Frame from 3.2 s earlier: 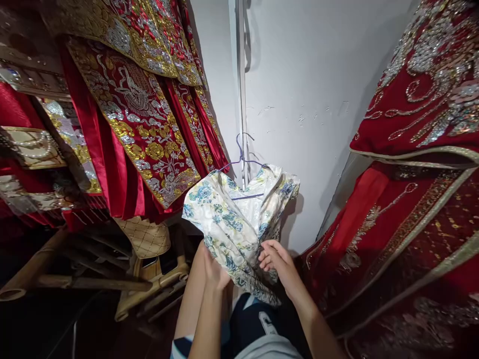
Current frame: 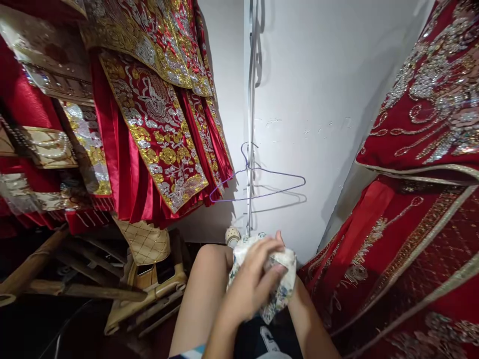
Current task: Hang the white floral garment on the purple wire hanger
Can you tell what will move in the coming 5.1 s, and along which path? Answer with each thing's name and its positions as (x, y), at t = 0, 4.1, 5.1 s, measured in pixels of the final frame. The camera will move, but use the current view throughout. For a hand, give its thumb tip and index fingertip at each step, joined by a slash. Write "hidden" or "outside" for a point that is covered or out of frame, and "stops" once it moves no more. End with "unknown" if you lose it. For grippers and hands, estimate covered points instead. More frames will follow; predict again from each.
white floral garment: (266, 273) hidden (247, 224)
right hand: (254, 246)/(247, 253) (295, 217)/(297, 215) (261, 188)/(265, 194)

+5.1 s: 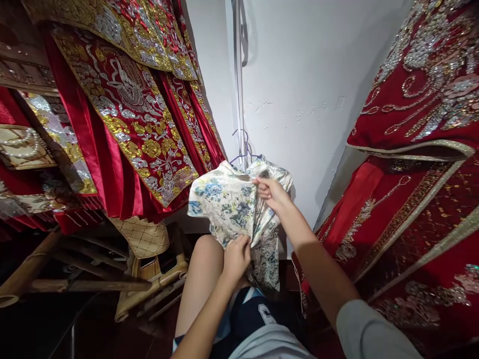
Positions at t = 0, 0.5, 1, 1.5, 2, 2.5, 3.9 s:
white floral garment: (241, 213) (244, 213) (235, 209) (253, 235) (261, 264) (249, 240) (254, 224)
left hand: (248, 245)/(252, 248) (236, 176)/(240, 172) (188, 188)/(186, 194) (219, 222)/(220, 225) (251, 226)/(259, 216) (225, 248)/(214, 255) (217, 174)/(221, 175)
right hand: (253, 177)/(257, 183) (239, 169)/(239, 177) (244, 210)/(245, 217) (262, 228)/(266, 239) (269, 223)/(247, 232) (262, 189)/(257, 181) (286, 176)/(296, 159)

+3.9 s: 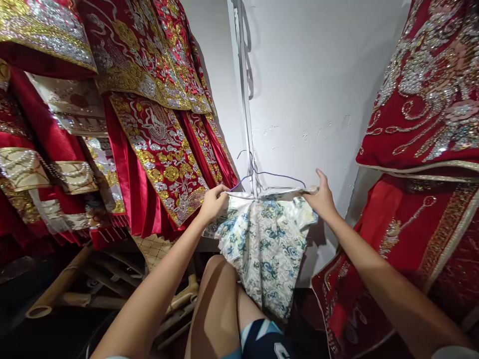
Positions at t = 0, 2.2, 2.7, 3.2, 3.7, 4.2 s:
white floral garment: (265, 244) hidden (244, 238) (252, 244) (258, 240) (262, 235)
purple wire hanger: (257, 184) hidden hidden (248, 195) stops
right hand: (297, 193)/(306, 176) (263, 307)/(264, 239) (279, 269)/(268, 252) (265, 253)/(270, 264) (271, 248)/(276, 261) (264, 212)/(268, 221)

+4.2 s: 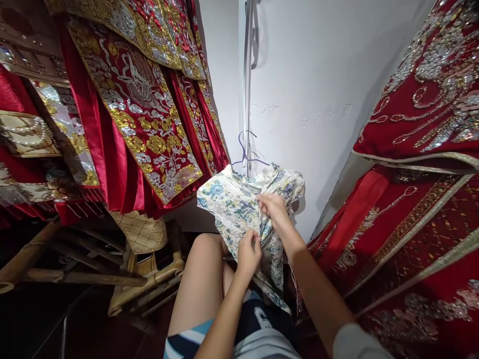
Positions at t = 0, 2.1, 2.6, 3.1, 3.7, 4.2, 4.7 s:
white floral garment: (251, 217) (254, 282) (264, 250) (235, 217) (245, 219) (255, 218) (249, 225)
purple wire hanger: (247, 172) (247, 172) (247, 172) (247, 172) (249, 172) (251, 165) (235, 171)
right hand: (255, 196)/(259, 205) (253, 266)/(239, 259) (286, 221)/(287, 223) (263, 185)/(268, 191) (279, 185)/(285, 167) (293, 172)/(288, 179) unknown

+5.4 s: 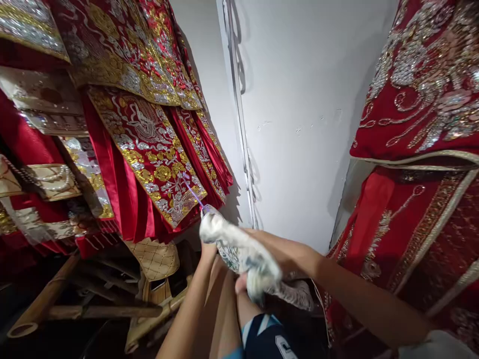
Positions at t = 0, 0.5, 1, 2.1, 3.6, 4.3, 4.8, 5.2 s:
white floral garment: (247, 257) (212, 246) (253, 222) (261, 226) (253, 231) (249, 234) (259, 230) (260, 233)
purple wire hanger: (204, 209) (237, 208) (254, 177) (252, 187) (245, 190) stops
right hand: (249, 280)/(224, 245) (262, 216)/(258, 215) (283, 171)/(287, 179) (284, 173)/(290, 181) (265, 249)/(273, 260) (269, 253)/(272, 262) (260, 205)/(263, 213) (258, 189)/(260, 197)

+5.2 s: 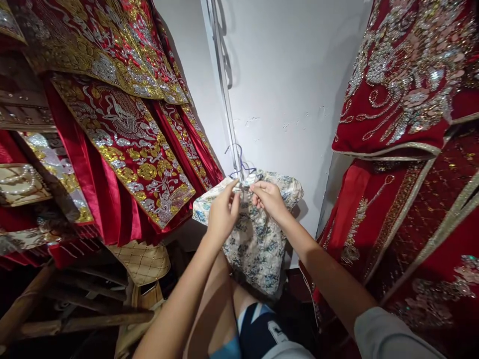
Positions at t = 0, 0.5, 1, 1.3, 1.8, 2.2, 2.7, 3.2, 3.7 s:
white floral garment: (251, 227) (238, 221) (256, 236) (251, 272) (259, 273) (271, 274) (256, 253) (248, 253) (238, 236)
left hand: (242, 198)/(244, 187) (180, 192)/(186, 193) (216, 243)/(217, 240) (224, 243)/(226, 246) (272, 251)/(278, 253) (247, 240)/(268, 247) (231, 260)/(224, 272) (216, 263)/(212, 260) (202, 184)/(208, 186)
right hand: (248, 184)/(250, 193) (255, 225)/(260, 234) (258, 258)/(264, 264) (247, 263)/(248, 260) (265, 234)/(256, 247) (260, 264)/(251, 252) (273, 203)/(260, 190) (264, 196)/(268, 200) (264, 205)/(267, 209)

